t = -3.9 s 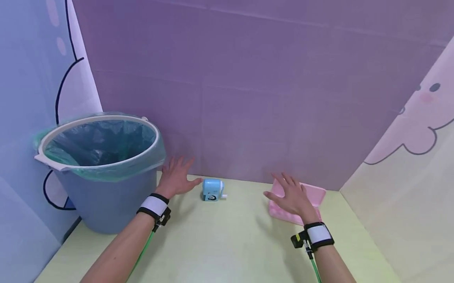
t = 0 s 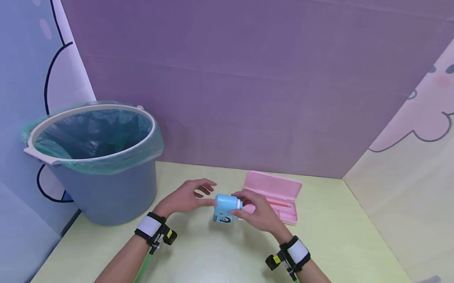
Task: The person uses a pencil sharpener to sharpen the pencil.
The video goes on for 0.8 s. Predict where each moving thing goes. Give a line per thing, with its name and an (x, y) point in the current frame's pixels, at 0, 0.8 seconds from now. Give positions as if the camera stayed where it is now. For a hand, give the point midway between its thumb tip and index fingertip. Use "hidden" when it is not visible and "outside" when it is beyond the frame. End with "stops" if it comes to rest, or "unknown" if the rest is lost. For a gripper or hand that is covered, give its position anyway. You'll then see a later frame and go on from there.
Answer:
blue hand-crank pencil sharpener: (226, 208) (234, 223)
left hand: (216, 191) (195, 177)
right hand: (229, 202) (251, 201)

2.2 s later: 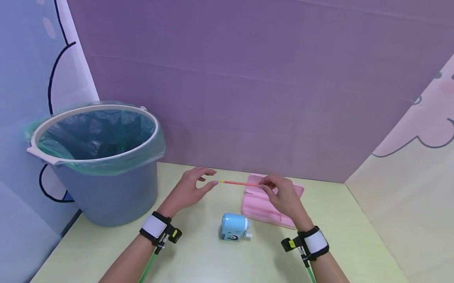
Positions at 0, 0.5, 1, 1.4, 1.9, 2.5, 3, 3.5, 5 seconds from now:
red pencil with yellow end: hidden (228, 183) (195, 206) (196, 216) (201, 219) (206, 219) (209, 220) (209, 220) (186, 218)

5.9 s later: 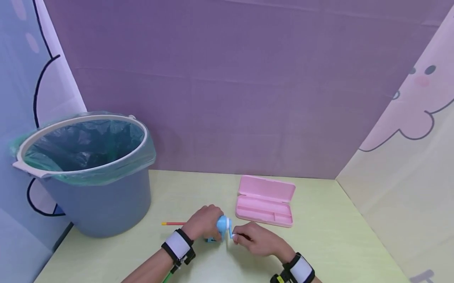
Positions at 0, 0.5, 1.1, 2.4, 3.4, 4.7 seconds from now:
right hand: (233, 234) (232, 225) (231, 217) (230, 210) (229, 218) (229, 230)

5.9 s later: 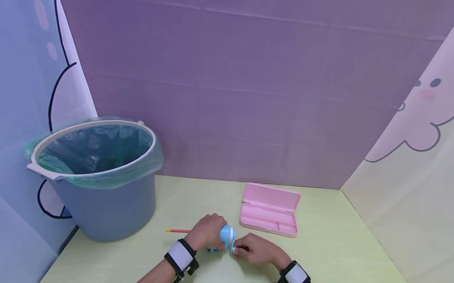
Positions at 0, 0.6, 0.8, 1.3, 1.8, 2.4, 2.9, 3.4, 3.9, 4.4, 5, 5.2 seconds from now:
right hand: (234, 248) (235, 250) (235, 250) (237, 246) (237, 240) (237, 234) (236, 229) (236, 223) (235, 221) stops

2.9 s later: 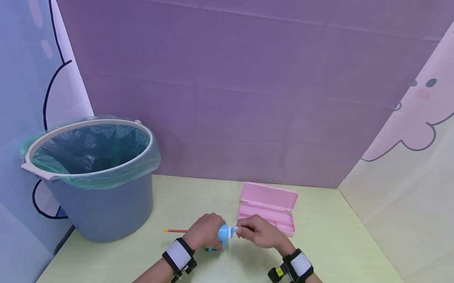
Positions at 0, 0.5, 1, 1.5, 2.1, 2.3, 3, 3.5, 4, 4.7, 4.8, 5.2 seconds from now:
right hand: (235, 228) (234, 222) (234, 220) (233, 219) (233, 218) (232, 219) (231, 222) (230, 228) (231, 231) (231, 237) (231, 238) (230, 244)

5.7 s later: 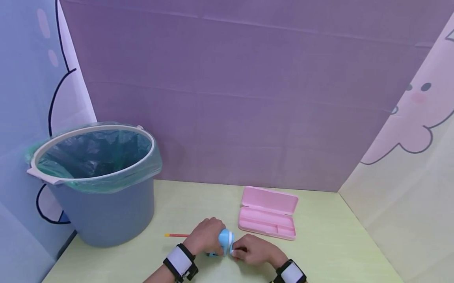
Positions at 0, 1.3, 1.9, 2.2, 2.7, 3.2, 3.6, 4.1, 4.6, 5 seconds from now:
right hand: (232, 249) (235, 252) (236, 248) (236, 245) (236, 236) (236, 230) (236, 227) (234, 223) stops

